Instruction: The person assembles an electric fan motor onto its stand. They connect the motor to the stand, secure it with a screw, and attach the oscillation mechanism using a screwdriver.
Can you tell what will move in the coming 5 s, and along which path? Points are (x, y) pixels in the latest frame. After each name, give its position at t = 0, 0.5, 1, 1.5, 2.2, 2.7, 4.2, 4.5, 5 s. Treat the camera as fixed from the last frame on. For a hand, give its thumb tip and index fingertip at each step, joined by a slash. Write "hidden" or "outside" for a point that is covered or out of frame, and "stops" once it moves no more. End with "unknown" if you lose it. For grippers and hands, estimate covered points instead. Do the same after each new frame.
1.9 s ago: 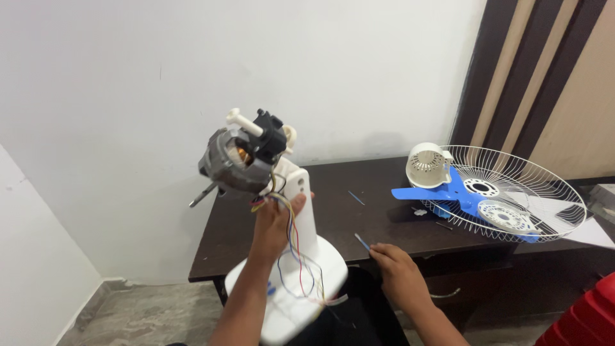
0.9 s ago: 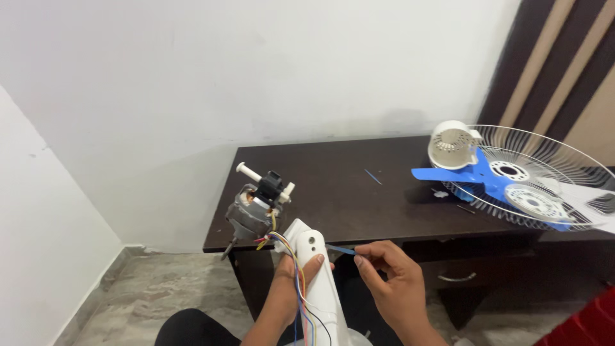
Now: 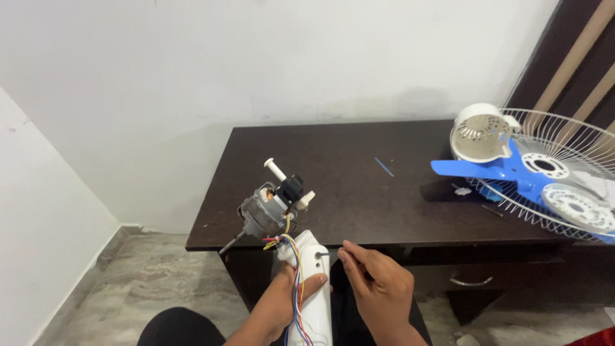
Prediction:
left hand: (324, 278)/(320, 267) (326, 280)/(319, 266) (325, 280)/(317, 265) (326, 276)/(317, 265) (313, 265)/(304, 250) (314, 266)/(305, 250) (312, 264)/(303, 248) (311, 262)/(300, 245) (311, 262)/(299, 244)
right hand: (342, 252)/(348, 240) (338, 250)/(344, 232) (335, 259)/(340, 236) (338, 255)/(347, 237) (330, 261)/(336, 239) (324, 254)/(331, 254) (318, 251)/(325, 239) (324, 254)/(325, 242) (321, 253)/(318, 251)

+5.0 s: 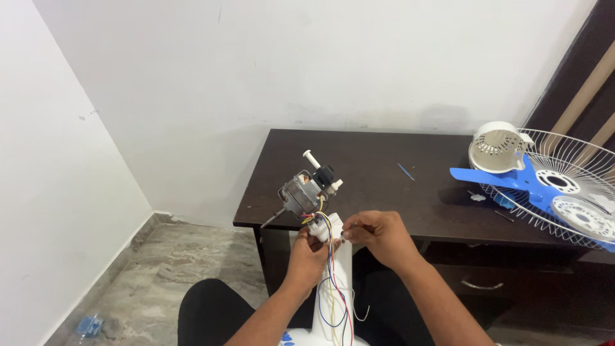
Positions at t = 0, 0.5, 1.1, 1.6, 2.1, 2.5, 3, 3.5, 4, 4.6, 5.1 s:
left hand: (337, 241)/(327, 227) (338, 241)/(327, 228) (338, 240)/(324, 225) (339, 238)/(325, 224) (338, 238)/(325, 224) (338, 237)/(324, 222) (337, 239)/(324, 222) (334, 242)/(330, 228) (336, 241)/(333, 234) (341, 204)/(347, 192) (344, 220)/(355, 220)
right hand: (348, 232)/(346, 230) (346, 230)/(352, 230) (352, 236)/(352, 230) (356, 231)/(358, 240) (354, 236)/(356, 231) (360, 234)/(354, 229) (352, 238)/(354, 231) (353, 236)/(349, 228) (346, 232)/(341, 225) (346, 230)/(346, 223) (348, 229)/(349, 228)

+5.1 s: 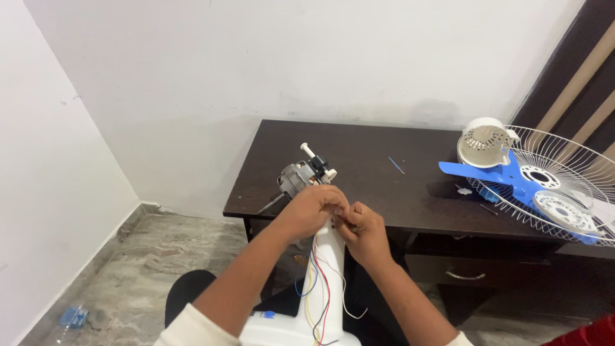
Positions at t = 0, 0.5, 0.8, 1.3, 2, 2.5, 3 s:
left hand: (334, 212)/(344, 212) (333, 214)/(342, 218) (334, 211)/(341, 207) (336, 222)/(339, 222) (331, 220)/(333, 221) (333, 217)/(333, 220) (334, 212)/(334, 208)

